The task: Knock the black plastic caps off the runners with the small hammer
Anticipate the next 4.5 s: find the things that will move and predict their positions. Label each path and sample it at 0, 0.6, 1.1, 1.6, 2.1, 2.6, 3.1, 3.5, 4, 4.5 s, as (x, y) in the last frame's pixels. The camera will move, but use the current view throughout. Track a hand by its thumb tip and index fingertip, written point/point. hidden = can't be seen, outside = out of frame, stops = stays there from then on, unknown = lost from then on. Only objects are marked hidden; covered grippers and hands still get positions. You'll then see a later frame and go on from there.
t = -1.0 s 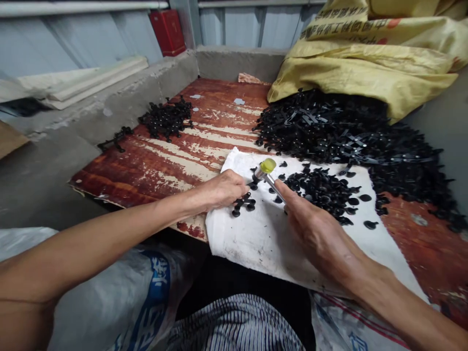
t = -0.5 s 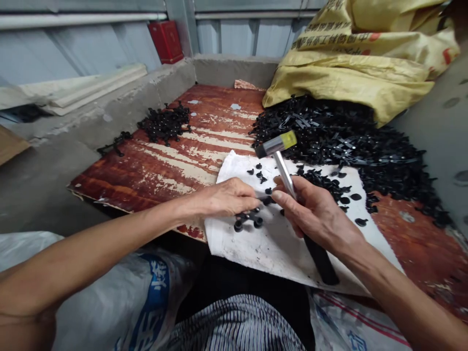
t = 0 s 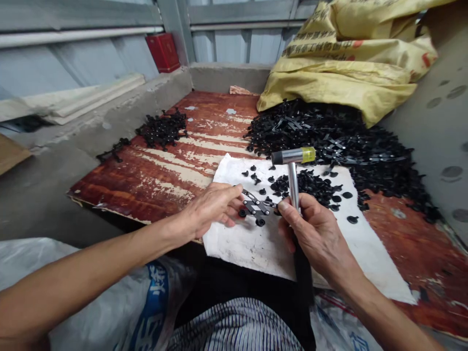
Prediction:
small hammer with yellow and black tips: (295, 203) (313, 223) (316, 222) (317, 221) (310, 215) stops
black plastic runner with round caps: (256, 205) (248, 203) (251, 202) (250, 202) (250, 199) stops
left hand: (244, 190)/(244, 205) (255, 193)/(257, 201) (258, 194)/(259, 202) (258, 196)/(257, 203) (260, 192)/(252, 200) (259, 196)/(249, 203) (260, 194)/(249, 202) (260, 194)/(248, 202) (257, 193)/(248, 202) (256, 195)/(247, 201)
right hand: (278, 199)/(284, 212) (300, 218)/(298, 232) (303, 220)/(300, 233) (303, 219)/(301, 234) (307, 218)/(298, 198) stops

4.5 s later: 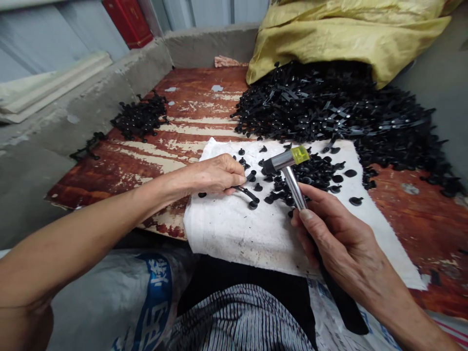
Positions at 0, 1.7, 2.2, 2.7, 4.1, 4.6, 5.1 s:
small hammer with yellow and black tips: (301, 206) (325, 181) (312, 185) (293, 191) (250, 194) (250, 192) (258, 193)
black plastic runner with round caps: (232, 187) (226, 190) (230, 189) (232, 190) (221, 240) (231, 244) (226, 239)
left hand: (242, 184)/(230, 191) (244, 185)/(234, 193) (247, 184)/(239, 190) (245, 182)/(236, 195) (222, 186)/(225, 199) (234, 199)/(234, 198) (239, 203)/(240, 205)
right hand: (300, 209)/(290, 187) (312, 193)/(308, 134) (310, 196)/(295, 148) (291, 194)/(275, 174) (232, 197)/(237, 197) (233, 195)/(240, 197) (239, 197)/(243, 201)

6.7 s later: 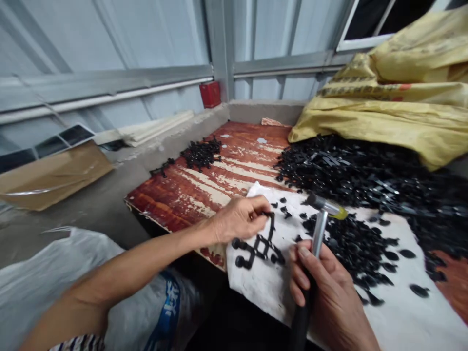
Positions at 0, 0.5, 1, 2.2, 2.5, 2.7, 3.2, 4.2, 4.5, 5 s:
small hammer with yellow and black tips: (315, 253) (319, 254) outside (391, 310) (337, 304) (349, 297) (372, 307) stops
black plastic runner with round caps: hidden hidden hidden (324, 264) (291, 261) (286, 251) (291, 245) (286, 252) stops
left hand: (261, 216)/(266, 216) (232, 176)/(234, 175) (301, 182)/(306, 186) (316, 267)/(302, 258) (305, 255)/(290, 263) (293, 240)/(289, 249) (306, 238)/(295, 247) (300, 245)/(291, 255) (298, 242)/(291, 252) (292, 242)/(290, 253)
right hand: (295, 245)/(298, 249) (308, 253)/(302, 259) (459, 321)/(440, 316) (357, 290)/(351, 288) (309, 284)/(306, 291) (329, 286)/(318, 285) (349, 292)/(347, 293) (352, 297)/(351, 296) (353, 298)/(351, 298) (349, 296)/(348, 296)

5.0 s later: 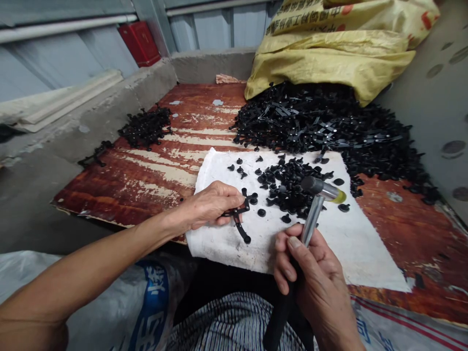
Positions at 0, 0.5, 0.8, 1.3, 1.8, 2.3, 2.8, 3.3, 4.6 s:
small hammer with yellow and black tips: (306, 237) (304, 235) (301, 228) (296, 216) (295, 209) (294, 202) (289, 205) (318, 228) (319, 235)
black plastic runner with round caps: (236, 212) (235, 209) (234, 209) (235, 209) (236, 212) (241, 219) (247, 218) (244, 214) (248, 209)
left hand: (245, 201)/(242, 212) (244, 200)/(240, 213) (241, 200)/(237, 211) (244, 201)/(238, 209) (244, 204)/(238, 211) (250, 214)/(241, 227) (253, 216)/(240, 202) (249, 206)/(243, 206) (251, 203)/(246, 202)
right hand: (288, 235)/(288, 234) (291, 232)/(286, 230) (299, 240)/(288, 208) (303, 239)/(287, 194) unknown

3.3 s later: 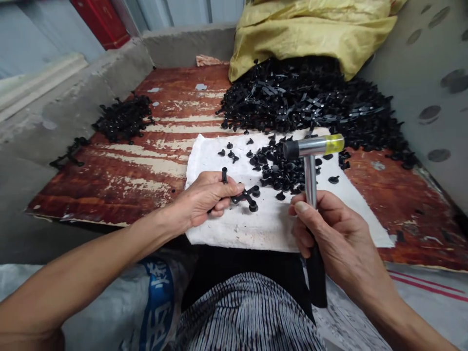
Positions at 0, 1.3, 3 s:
small hammer with yellow and black tips: (312, 199) (313, 206) (300, 205)
right hand: (295, 198)/(295, 203) (301, 206)/(294, 209) (315, 236)/(302, 190)

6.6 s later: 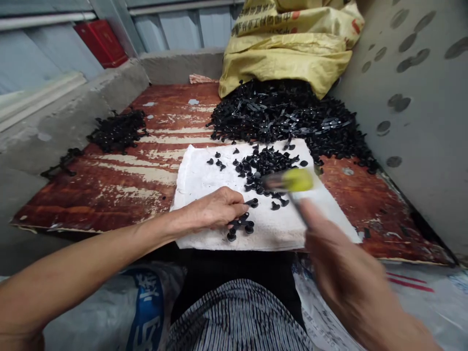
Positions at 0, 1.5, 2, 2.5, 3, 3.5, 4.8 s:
small hammer with yellow and black tips: (306, 223) (311, 229) (331, 248) (328, 245) (329, 245) (327, 245) (370, 242)
black plastic runner with round caps: (241, 219) (246, 220) (257, 225) (266, 224) (266, 224) (267, 223) (261, 220)
left hand: (249, 210)/(237, 218) (258, 211)/(250, 220) (268, 217)/(262, 227) (277, 219)/(265, 229) (276, 220)/(264, 231) (277, 220)/(254, 227) (271, 222)/(255, 224)
right hand: (307, 240)/(298, 201) (305, 234)/(295, 227) (326, 256)/(315, 242) (326, 250)/(311, 238) (325, 249)/(312, 238) (325, 248)/(313, 237) (354, 260)/(355, 208)

